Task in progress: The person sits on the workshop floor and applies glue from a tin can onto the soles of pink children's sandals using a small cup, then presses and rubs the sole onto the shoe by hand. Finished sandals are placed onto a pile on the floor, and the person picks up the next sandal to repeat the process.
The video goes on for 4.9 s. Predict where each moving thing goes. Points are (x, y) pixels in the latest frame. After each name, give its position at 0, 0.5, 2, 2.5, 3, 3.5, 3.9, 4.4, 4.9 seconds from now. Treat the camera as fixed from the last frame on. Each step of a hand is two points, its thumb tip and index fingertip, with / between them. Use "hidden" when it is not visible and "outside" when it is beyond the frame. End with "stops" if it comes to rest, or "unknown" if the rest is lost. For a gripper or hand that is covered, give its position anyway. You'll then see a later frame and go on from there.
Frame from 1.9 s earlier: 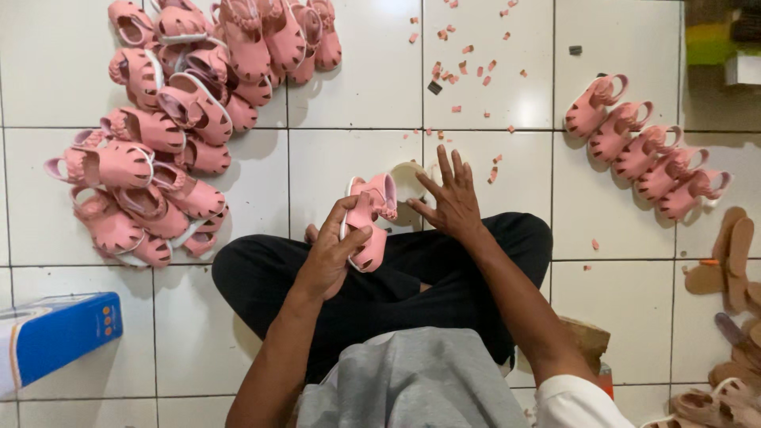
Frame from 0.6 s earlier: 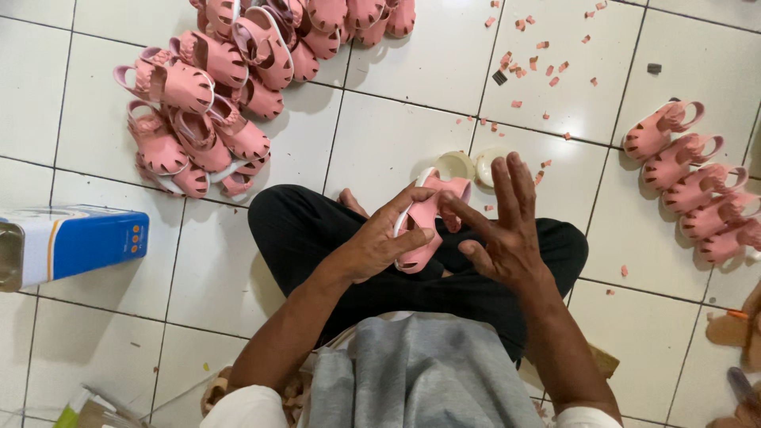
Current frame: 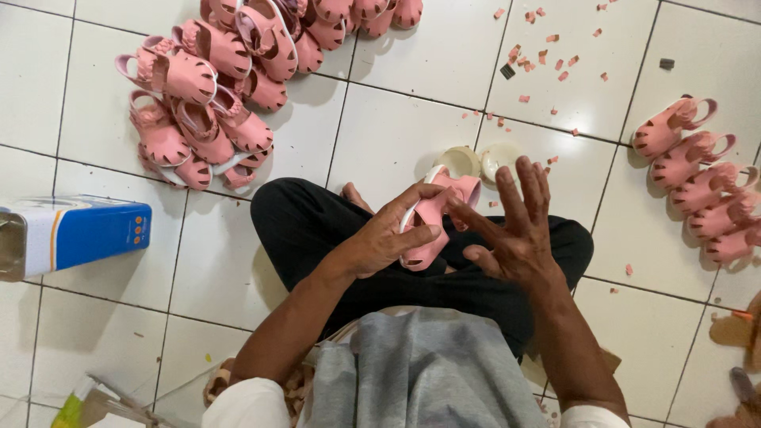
pink child's sandal with white sole: (433, 219) (434, 217) (394, 169) (371, 153) (382, 149) (389, 162) (389, 164) (384, 171) (390, 172)
left hand: (437, 231)/(450, 195) (438, 235)/(448, 189) (383, 187)/(379, 149) (356, 159)/(352, 148) (367, 149)/(363, 148) (370, 161)/(367, 155) (371, 165)/(367, 158) (362, 168)/(364, 160) (371, 172)/(367, 161)
right hand: (464, 247)/(453, 199) (485, 199)/(498, 166) (455, 188)/(470, 159) (441, 184)/(455, 171) (437, 222)/(430, 195) (414, 211)/(405, 183) (416, 218)/(409, 193) (451, 195)/(460, 183) (437, 235)/(429, 208)

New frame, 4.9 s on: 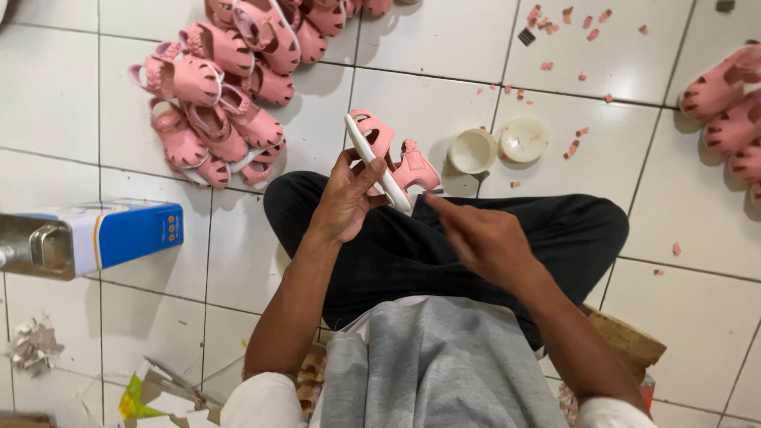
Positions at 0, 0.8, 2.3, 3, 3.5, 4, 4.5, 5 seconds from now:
pink child's sandal with white sole: (390, 160) (414, 200) (692, 47) stops
pink child's sandal with white sole: outside outside outside outside (402, 39) (435, 161) (427, 192) (429, 205)
left hand: (376, 161)/(375, 149) (390, 204)/(397, 167) (397, 163)/(398, 161) outside (382, 40)/(383, 38) (425, 158)/(418, 138) (426, 199)/(415, 179) (432, 225)/(435, 202)
right hand: (448, 223)/(438, 194) (433, 193)/(455, 148) (628, 79)/(715, 49) (604, 109)/(670, 79) (532, 112)/(577, 57) (470, 152)/(499, 99) (440, 189)/(461, 154) (449, 185)/(459, 163)

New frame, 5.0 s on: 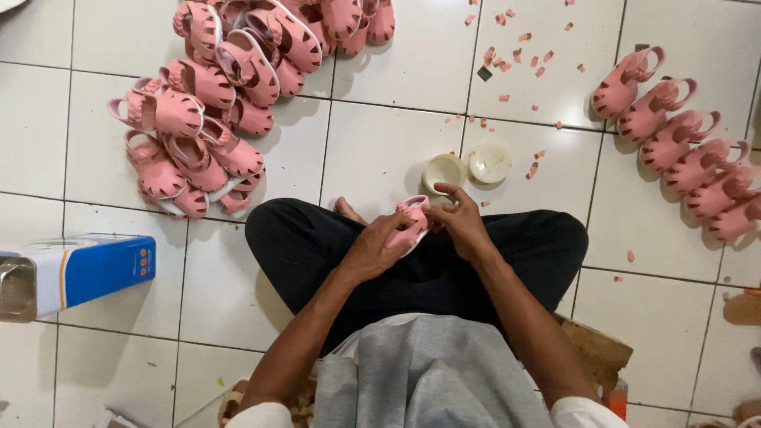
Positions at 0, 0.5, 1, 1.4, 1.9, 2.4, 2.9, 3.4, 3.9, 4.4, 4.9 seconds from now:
pink child's sandal with white sole: (408, 226) (406, 223) (408, 229) (412, 243) (409, 252) (410, 253) (403, 241) (404, 239) (397, 235) (408, 207) (404, 194)
left hand: (411, 245)/(413, 223) (413, 249)/(408, 211) (408, 258)/(416, 212) (410, 274)/(424, 223) (409, 282)/(426, 235) (407, 285)/(426, 239) (404, 281)/(401, 210) (401, 245)/(390, 208) (353, 198)/(378, 194) (321, 168)/(333, 173) (370, 159)/(386, 154)
right hand: (425, 207)/(433, 186) (426, 192)/(442, 170) (476, 226)/(443, 205) (461, 259)/(427, 220) (445, 281)/(425, 237) (447, 253)/(438, 204) (438, 252)/(451, 189) (425, 249)/(442, 196) (422, 259)/(433, 232) (443, 218)/(475, 172) (436, 214)/(485, 176)

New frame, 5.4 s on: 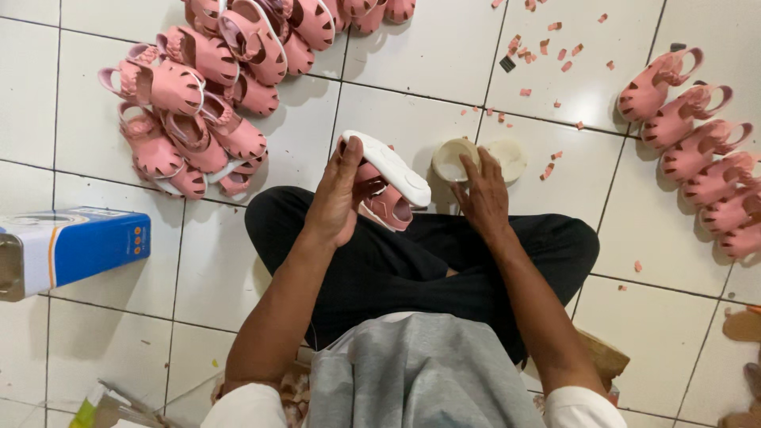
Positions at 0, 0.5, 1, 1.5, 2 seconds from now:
pink child's sandal with white sole: (384, 182) (387, 175) (394, 191) (400, 196) (400, 199)
left hand: (350, 141)/(376, 140) (355, 136)/(376, 144) (364, 155)/(387, 155) (372, 165)/(389, 160) (373, 166)/(392, 160)
right hand: (447, 185)/(461, 152) (445, 181)/(460, 175) (452, 248)/(445, 227) (433, 240)/(419, 223) (442, 247)/(435, 233)

